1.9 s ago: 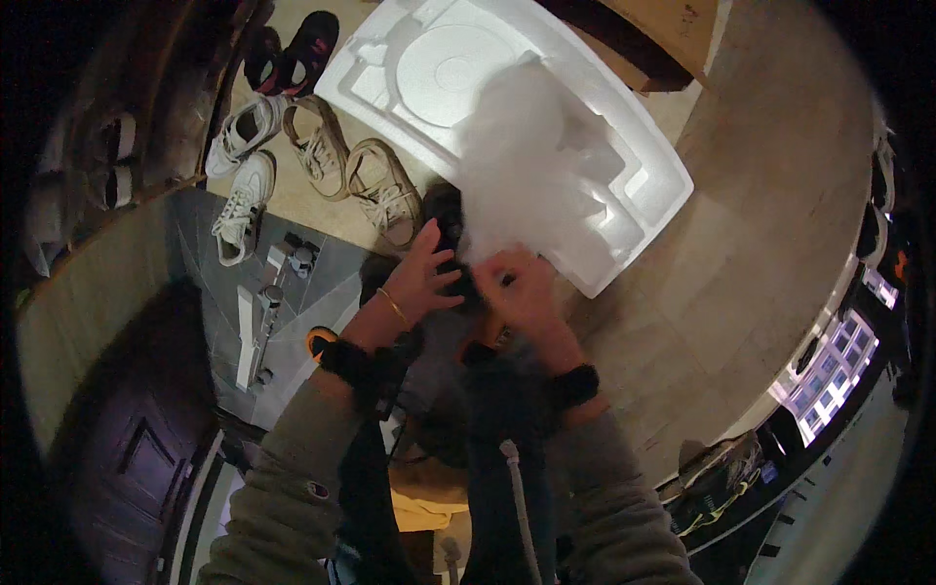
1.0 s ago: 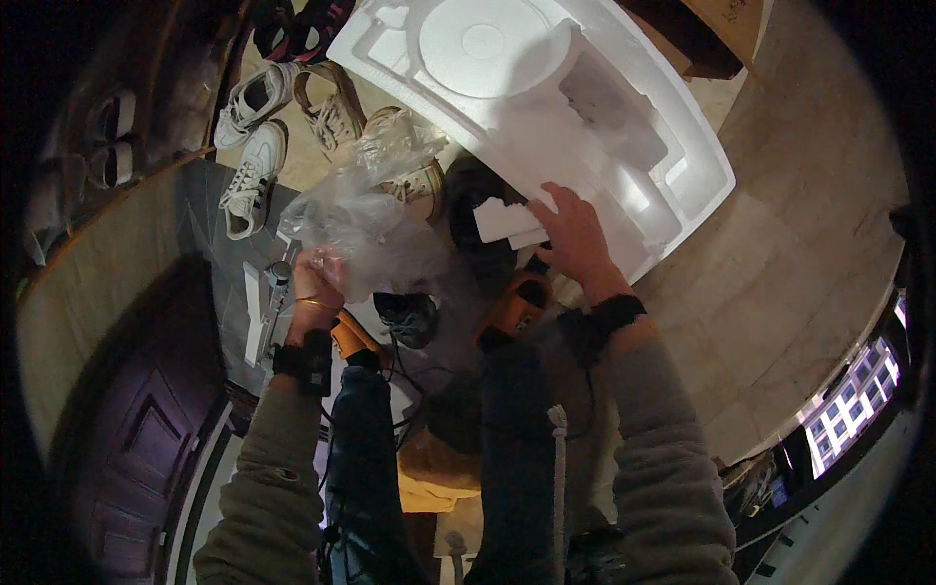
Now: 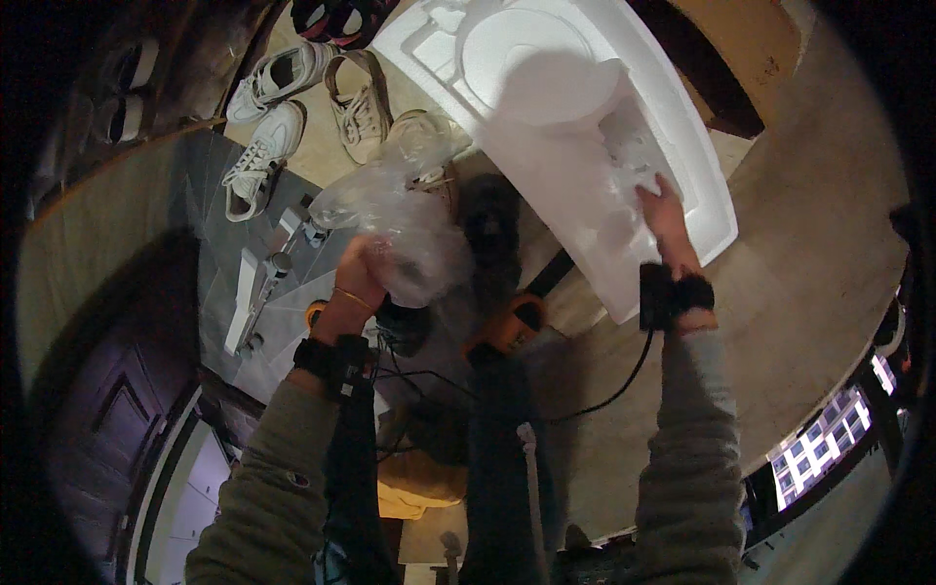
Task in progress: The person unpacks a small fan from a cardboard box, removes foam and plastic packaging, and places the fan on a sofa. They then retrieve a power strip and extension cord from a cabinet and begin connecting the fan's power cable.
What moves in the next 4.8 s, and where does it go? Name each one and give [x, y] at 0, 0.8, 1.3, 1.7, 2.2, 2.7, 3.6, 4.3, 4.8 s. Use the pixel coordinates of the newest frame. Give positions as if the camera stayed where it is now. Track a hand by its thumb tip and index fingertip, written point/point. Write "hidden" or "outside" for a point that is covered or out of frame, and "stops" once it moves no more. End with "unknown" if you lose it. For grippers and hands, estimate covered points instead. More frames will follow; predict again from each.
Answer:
large clear plastic bag: [398, 216] [379, 237] [324, 259] [351, 269] [393, 301] [496, 306] [523, 228] [565, 304] [556, 352]
white molded foam tray: [570, 132] [570, 132] [570, 132] [570, 132] [570, 132] [570, 132] [580, 123] [558, 160] [571, 183]
small bag with white plate and screws: [633, 154] [565, 279] [293, 366] [280, 345] [255, 350] hidden hidden hidden hidden
brown cardboard box: [731, 58] [731, 58] [731, 58] [731, 58] [731, 58] [731, 58] outside outside outside
left hand: [367, 233]/[382, 232] [364, 267]/[353, 259] [301, 353]/[311, 339] [290, 373]/[286, 358] [321, 353]/[317, 319] [492, 260]/[493, 258] outside unknown
right hand: [638, 187]/[653, 175] [595, 300]/[594, 320] [326, 340]/[331, 313] [382, 282]/[376, 260] [440, 332]/[443, 338] [501, 278]/[547, 230] [555, 236]/[553, 232] [589, 344]/[592, 317] [581, 408]/[589, 370]

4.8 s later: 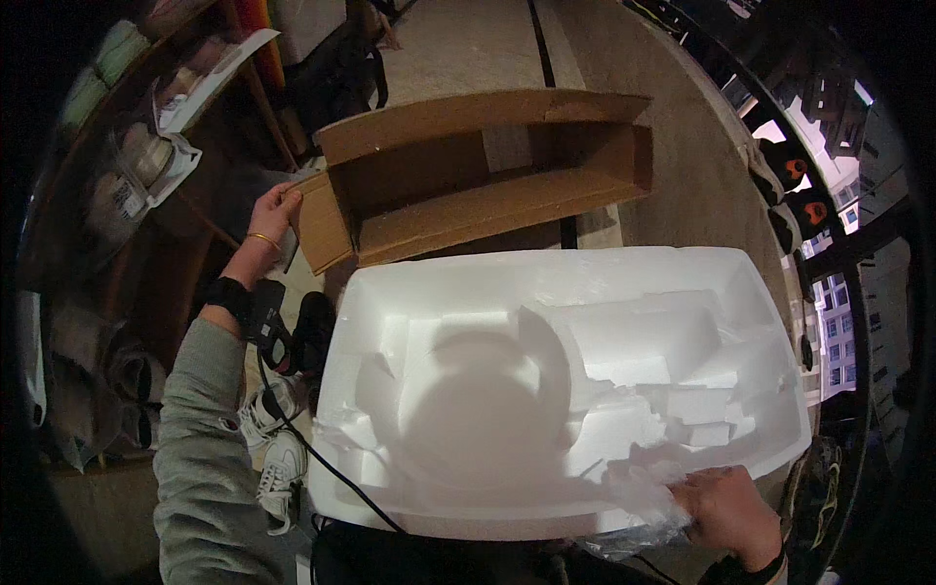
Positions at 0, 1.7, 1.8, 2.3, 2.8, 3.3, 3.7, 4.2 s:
large clear plastic bag: [635, 509] hidden hidden hidden hidden hidden hidden [581, 427]
white molded foam tray: [548, 388] [664, 389] stops
brown cardboard box: [475, 175] [407, 361] [410, 380] [356, 497] [294, 536] [296, 558] [315, 489] [381, 406]
left hand: [297, 189]/[301, 187] [123, 383]/[148, 340] [119, 416]/[141, 371] [142, 504]/[147, 471] [152, 563]/[162, 534] [160, 574]/[161, 539] [132, 519]/[131, 485] [154, 433]/[168, 404]
right hand: [689, 524]/[670, 496] [618, 342]/[608, 319] [555, 338]/[543, 323] [492, 266]/[474, 245] [489, 252]/[475, 235] [475, 252]/[460, 236] [477, 258]/[455, 243] [641, 365]/[624, 356]

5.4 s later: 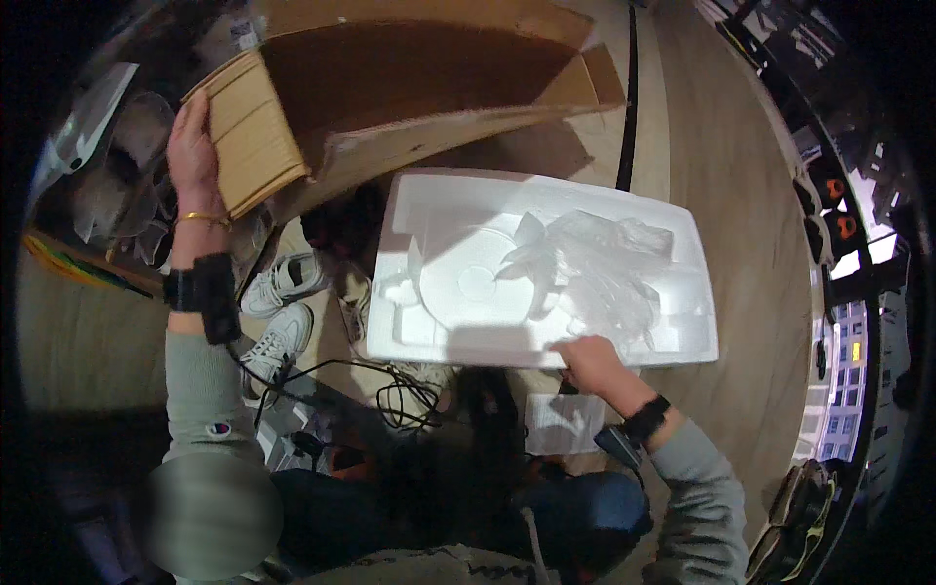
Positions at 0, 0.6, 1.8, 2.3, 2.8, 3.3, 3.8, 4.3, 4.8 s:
large clear plastic bag: [600, 271] [710, 299] [667, 235] [691, 200] [602, 229] [565, 249] [579, 231] [515, 276] [496, 298]
white molded foam tray: [538, 271] [538, 335] [506, 246] [525, 232] [454, 268] [477, 280] [539, 266] [488, 294] [463, 315]
brown cardboard box: [402, 88] [431, 85] [387, 79] [332, 131] [399, 112] [437, 122] [518, 123] [518, 123] [457, 157]
left hand: [196, 102]/[209, 93] [242, 90]/[250, 84] [243, 120]/[250, 121] [240, 146]/[249, 150] [231, 182]/[239, 180] [200, 201]/[193, 176] [399, 413]/[366, 344] [359, 407]/[328, 379] [324, 425]/[317, 391]
right hand: [564, 366]/[551, 352] [693, 482]/[658, 467] [708, 411]/[698, 381] [710, 379]/[695, 352] [618, 387]/[605, 357] [561, 398]/[542, 367] [544, 367]/[531, 336] [660, 225]/[673, 239] [611, 212]/[609, 213]

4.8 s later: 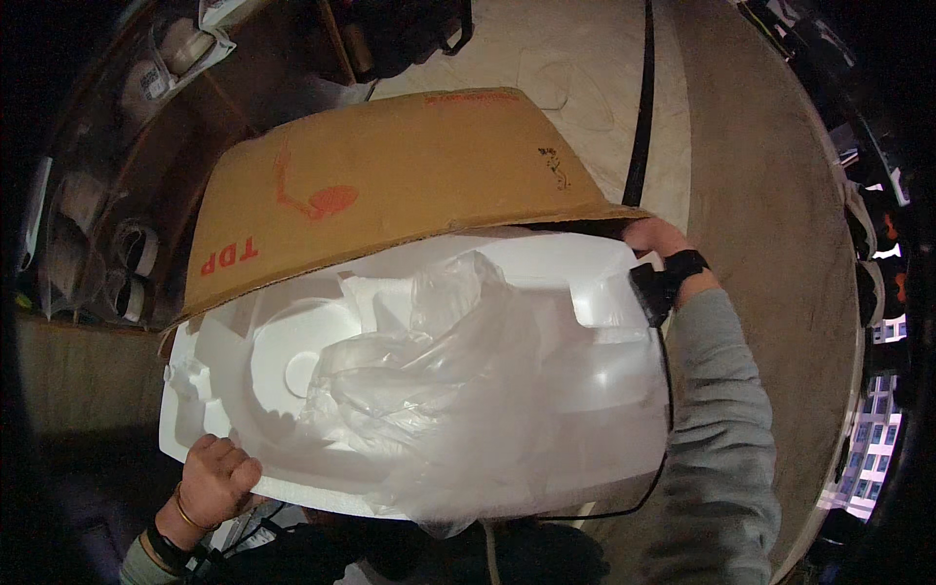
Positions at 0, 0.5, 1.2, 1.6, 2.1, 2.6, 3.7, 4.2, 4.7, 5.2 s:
large clear plastic bag: [439, 373] [423, 262] [551, 83] [561, 152] [580, 119] [775, 200] [768, 217] stops
white molded foam tray: [417, 373] [400, 326] [463, 158] [464, 197] [531, 189] [745, 362] [748, 270] stops
brown cardboard box: [402, 183] [360, 183] [462, 162] [474, 190] [524, 221] [659, 307] [710, 265] stops
printed instruction sheet: [541, 484] [541, 484] [541, 484] [541, 484] [541, 484] [541, 484] [545, 435] [568, 548] outside outside
black scissors: hidden hidden hidden hidden hidden hidden hidden [876, 435] [832, 406] hidden
left hand: [263, 499]/[250, 473] [263, 391]/[237, 348] [344, 142]/[346, 111] [307, 260]/[318, 226] [273, 167]/[290, 151] [406, 246]/[425, 204] [309, 346]/[315, 336] [521, 516]/[513, 477] outside/[279, 577] unknown
right hand: [612, 232]/[611, 231] [669, 239]/[683, 253] [665, 234]/[676, 183] [728, 221]/[769, 179] [774, 256]/[762, 254] [774, 398]/[758, 390] [563, 435]/[572, 429] [760, 490]/[751, 476] [807, 414]/[815, 414] unknown

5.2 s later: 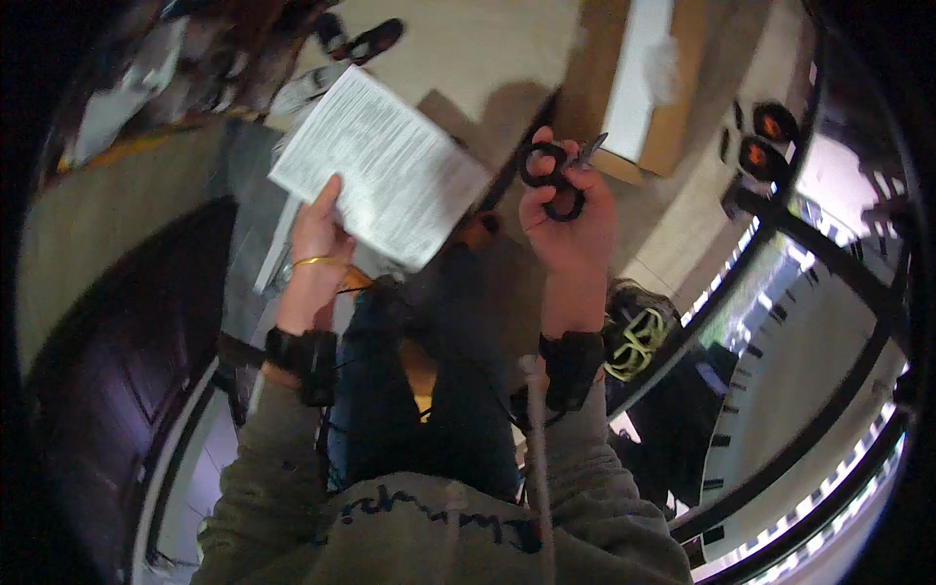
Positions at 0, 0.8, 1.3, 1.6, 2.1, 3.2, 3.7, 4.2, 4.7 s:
small bag with white plate and screws: hidden [295, 265] [295, 265] [295, 265] [295, 265] [302, 312] [266, 381] [173, 465] [66, 467]
printed instruction sheet: [380, 167] [200, 356] [266, 358] [308, 323] [309, 280] [307, 338] [273, 416] [189, 503] [88, 505]
black scissors: [559, 173] [220, 369] [283, 369] [313, 336] hidden [308, 326] [242, 398] [175, 488] hidden
white base legs with casters: [301, 203] [301, 203] [301, 203] [301, 203] [305, 214] [316, 220] [309, 240] [261, 277] [269, 279]
left hand: [332, 175]/[342, 167] [236, 341]/[242, 329] [289, 354]/[296, 351] [312, 323]/[314, 319] [309, 272]/[311, 274] [323, 322]/[326, 322] [295, 390]/[295, 386] [189, 464]/[191, 462] unknown
right hand: [583, 177]/[580, 150] [235, 343]/[241, 334] [286, 314]/[287, 307] [321, 250]/[322, 239] [307, 211]/[290, 203] [327, 204]/[322, 188] [319, 233]/[320, 212] [286, 286]/[287, 258] [297, 272]/[306, 258]

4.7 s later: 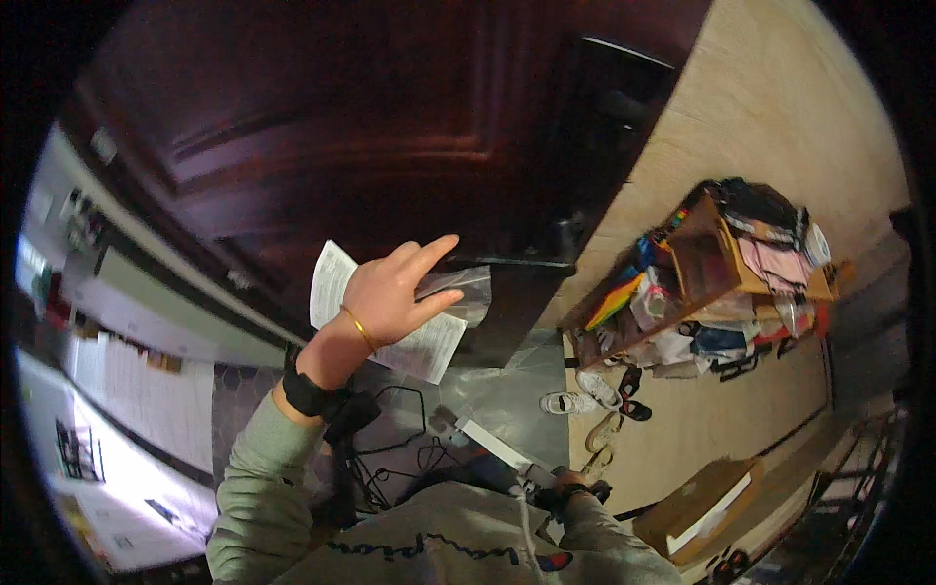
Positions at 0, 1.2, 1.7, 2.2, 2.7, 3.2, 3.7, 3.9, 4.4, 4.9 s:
small bag with white plate and screws: [464, 290] [540, 273] [518, 328] [535, 331] [495, 409] [241, 529] [151, 549] [108, 513] [68, 431] hidden
printed instruction sheet: [392, 319] [443, 311] [538, 311] [562, 321] [493, 395] [281, 463] [157, 533] [121, 519] [76, 445] [65, 425]
black scissors: hidden [513, 251] [627, 296] [655, 324] [326, 519] [199, 551] [157, 554] [119, 530] [74, 454] [62, 427]
white base legs with casters: [494, 446] [387, 466] [285, 455] [244, 429] [220, 429] [187, 423] [163, 394] [149, 385] hidden hidden
dark wooden door: [395, 146] [415, 173] [439, 270] [460, 335] [432, 412] [254, 520] hidden hidden hidden hidden
left hand: [451, 297]/[447, 248] [516, 273]/[520, 263] [609, 316]/[619, 288] [639, 346]/[647, 315] [558, 463]/[612, 435] [286, 508]/[298, 512] [152, 551]/[161, 557] [114, 525]/[120, 531] [70, 447]/[74, 452] [60, 421]/[63, 426]
right hand: [554, 482]/[560, 481] [330, 483]/[331, 489] [239, 428]/[238, 432] [209, 389]/[207, 388] [195, 386]/[195, 382] [178, 384]/[178, 376] [156, 365]/[160, 359] [143, 366]/[148, 358] unknown

